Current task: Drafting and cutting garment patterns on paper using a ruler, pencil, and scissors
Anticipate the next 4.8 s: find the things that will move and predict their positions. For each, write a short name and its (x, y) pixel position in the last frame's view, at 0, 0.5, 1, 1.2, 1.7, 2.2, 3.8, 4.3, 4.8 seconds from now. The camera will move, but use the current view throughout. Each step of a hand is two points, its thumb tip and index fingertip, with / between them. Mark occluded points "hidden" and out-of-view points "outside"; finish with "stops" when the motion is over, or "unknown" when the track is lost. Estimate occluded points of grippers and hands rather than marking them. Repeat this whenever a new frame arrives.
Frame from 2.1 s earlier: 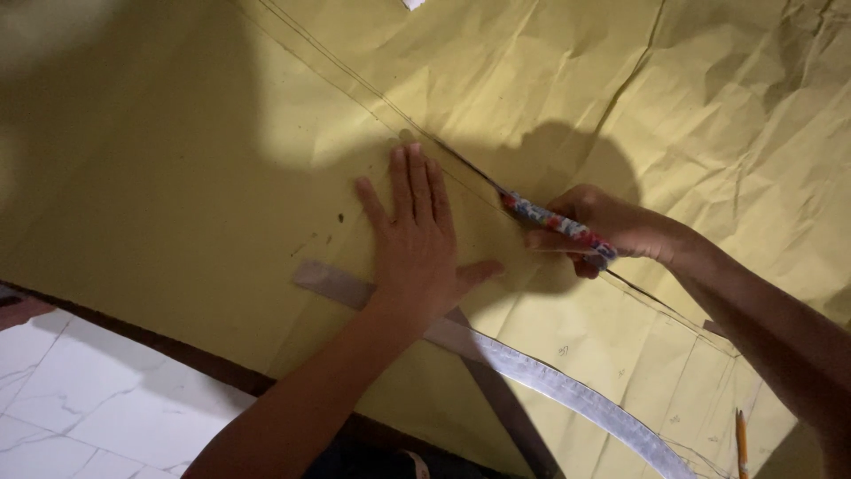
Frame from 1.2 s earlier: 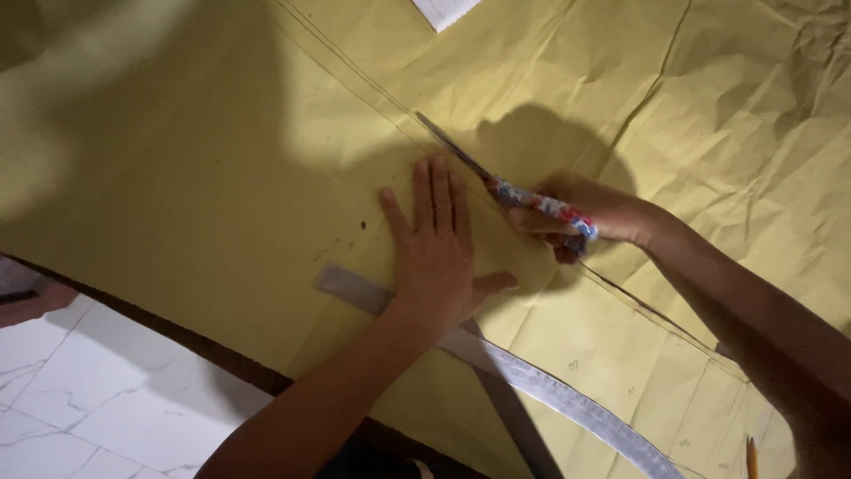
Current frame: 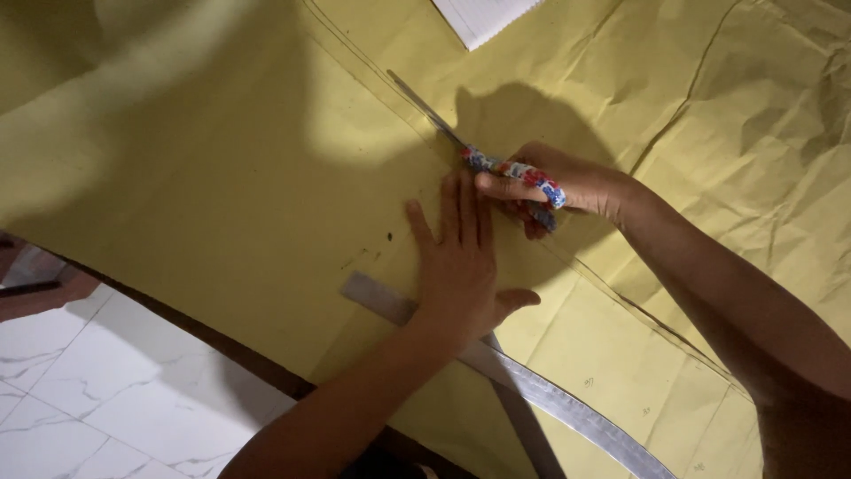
scissors with floral handles: (479, 158) (468, 146) (455, 134) (453, 127) (432, 110) (436, 117) hidden hidden (536, 72)
large yellow pattern paper: (379, 220) (379, 220) (379, 220) (379, 220) (379, 220) (379, 220) (443, 336) (445, 237) (397, 124)
left hand: (539, 296)/(478, 187) (541, 293)/(479, 189) (540, 294)/(480, 185) (541, 292)/(481, 185) (544, 295)/(485, 188) (547, 296)/(490, 195) (528, 316)/(491, 231) (436, 133)/(387, 43) (420, 56)/outside
right hand: (476, 187)/(522, 211) (466, 174)/(522, 178) (451, 165)/(500, 173) (451, 155)/(502, 162) (426, 132)/(490, 125) (428, 148)/(494, 140) unknown

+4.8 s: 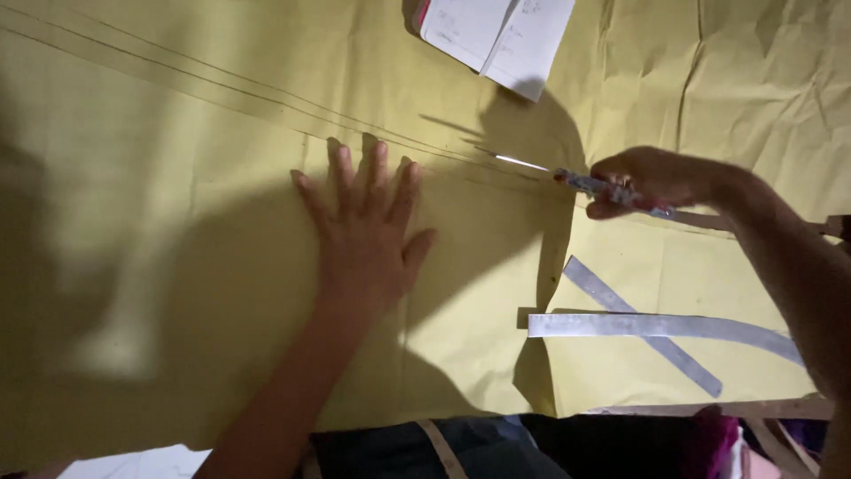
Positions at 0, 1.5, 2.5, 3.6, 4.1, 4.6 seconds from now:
scissors with floral handles: (577, 182) (546, 220) (503, 175) (475, 137) (428, 126) (406, 127)
left hand: (437, 230)/(415, 163) (455, 242)/(461, 176) (463, 240)/(471, 166) (469, 238)/(476, 156) (448, 253)/(450, 169) (432, 258)/(433, 177)
right hand: (594, 214)/(608, 208) (551, 253)/(585, 251) (509, 206)/(543, 209) (508, 160)/(521, 158) (439, 155)/(471, 158) (415, 156)/(447, 157)

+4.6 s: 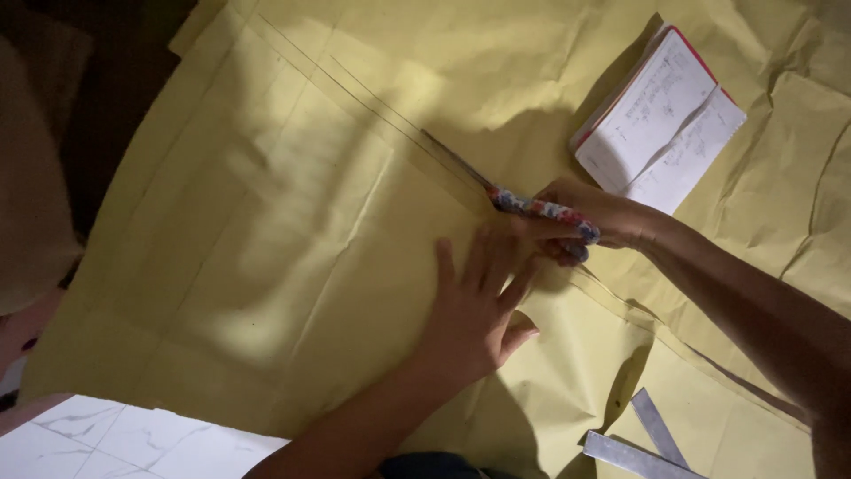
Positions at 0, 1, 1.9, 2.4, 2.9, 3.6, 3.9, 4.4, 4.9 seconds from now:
scissors with floral handles: (508, 201) (485, 174) (420, 135) (384, 123) (365, 121) (312, 70) (292, 71) (292, 68) (240, 58)
left hand: (532, 334)/(538, 257) (360, 150)/(325, 91) (273, 112)/(207, 43) (261, 110)/(202, 55) (240, 107)/(191, 59) (225, 124)/(170, 56) (220, 121)/(162, 56) (218, 123)/(157, 62) (201, 117)/(150, 64)
right hand: (518, 232)/(555, 236) (486, 205)/(522, 212) (421, 157)/(467, 171) (384, 151)/(430, 171) (361, 148)/(411, 159) (318, 104)/(365, 126) (302, 108)/(347, 124) (301, 106)/(345, 121) (244, 90)/(303, 111)

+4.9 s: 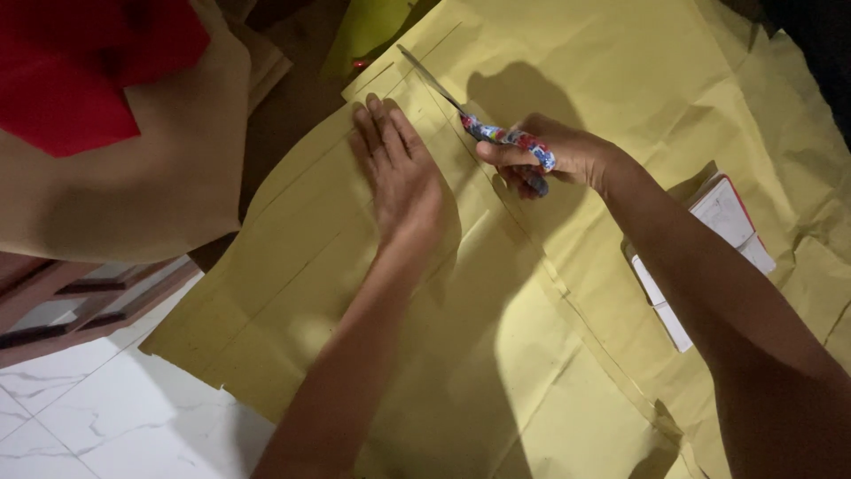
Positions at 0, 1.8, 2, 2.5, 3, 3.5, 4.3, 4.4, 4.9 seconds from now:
scissors with floral handles: (477, 129) outside outside outside outside outside outside stops
large yellow pattern paper: (479, 363) outside outside outside outside outside stops
left hand: (401, 158)/(391, 110) outside outside outside outside outside outside stops
right hand: (475, 154)/(503, 180) outside outside outside outside outside outside outside outside

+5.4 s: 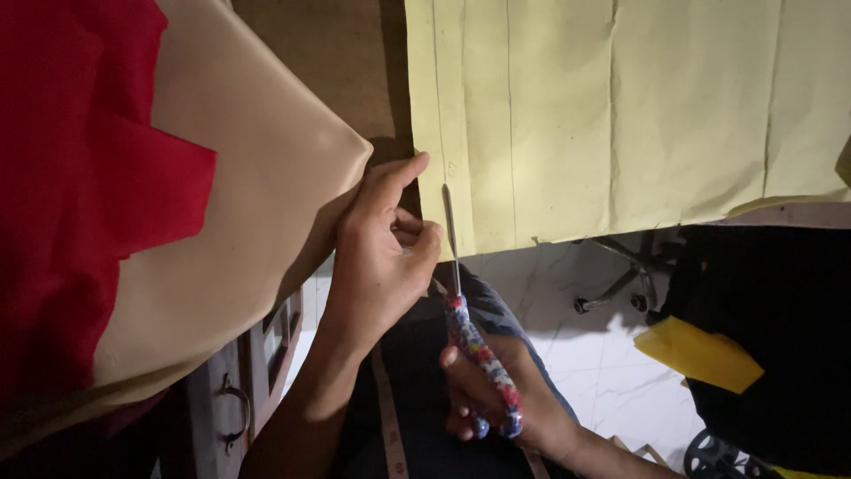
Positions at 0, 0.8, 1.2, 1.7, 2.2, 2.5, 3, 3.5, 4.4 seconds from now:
scissors with floral handles: (460, 319) (457, 262) (466, 258) (460, 206) (459, 204) (458, 171) (457, 148) (459, 146) (454, 92)
left hand: (426, 223)/(427, 158) (432, 227)/(425, 161) (421, 214)/(429, 167) (417, 209)/(433, 172) (414, 214)/(431, 171) (415, 210)/(435, 177) (411, 209)/(436, 175) (383, 20)/(408, 24) (386, 18)/outside
right hand: (438, 347)/(463, 393) (442, 283)/(456, 348) (461, 279)/(464, 331) (449, 216)/(450, 287) (441, 222)/(457, 291) (451, 179)/(453, 244) (444, 158)/(448, 224) (445, 151)/(466, 207) (432, 92)/(450, 153)

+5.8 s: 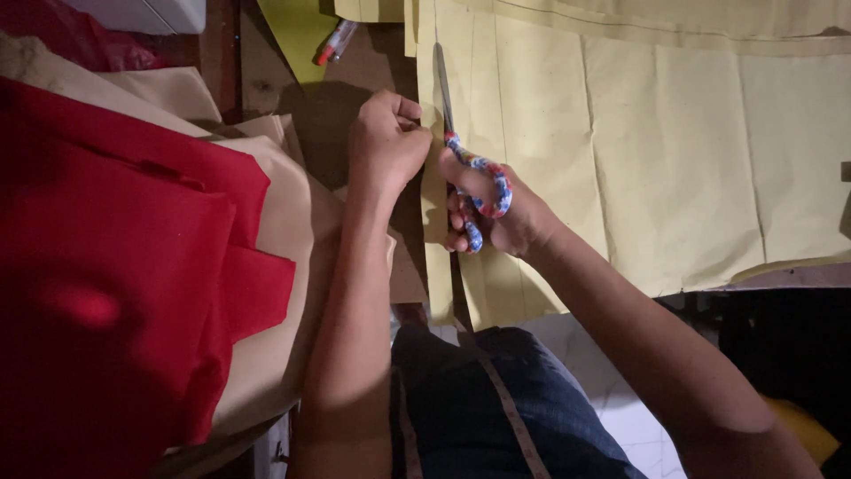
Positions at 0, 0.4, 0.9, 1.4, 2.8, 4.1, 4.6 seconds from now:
scissors with floral handles: (455, 149) (457, 152) (456, 139) (452, 131) (450, 93) (593, 99) (593, 99)
narrow yellow paper strip: (432, 180) (432, 176) (431, 164) (429, 166) (425, 166) (462, 134) (794, 204)
left hand: (412, 134)/(417, 118) (425, 64)/(421, 34) (419, 57)/(421, 6) (414, 62)/(417, 8) (419, 64)/(417, 11) (475, 73)/(475, 28) (776, 229)/(803, 186)
right hand: (436, 151)/(448, 188) (437, 158)/(459, 198) (438, 145)/(461, 186) (430, 138)/(455, 176) (422, 94)/(442, 127) unknown

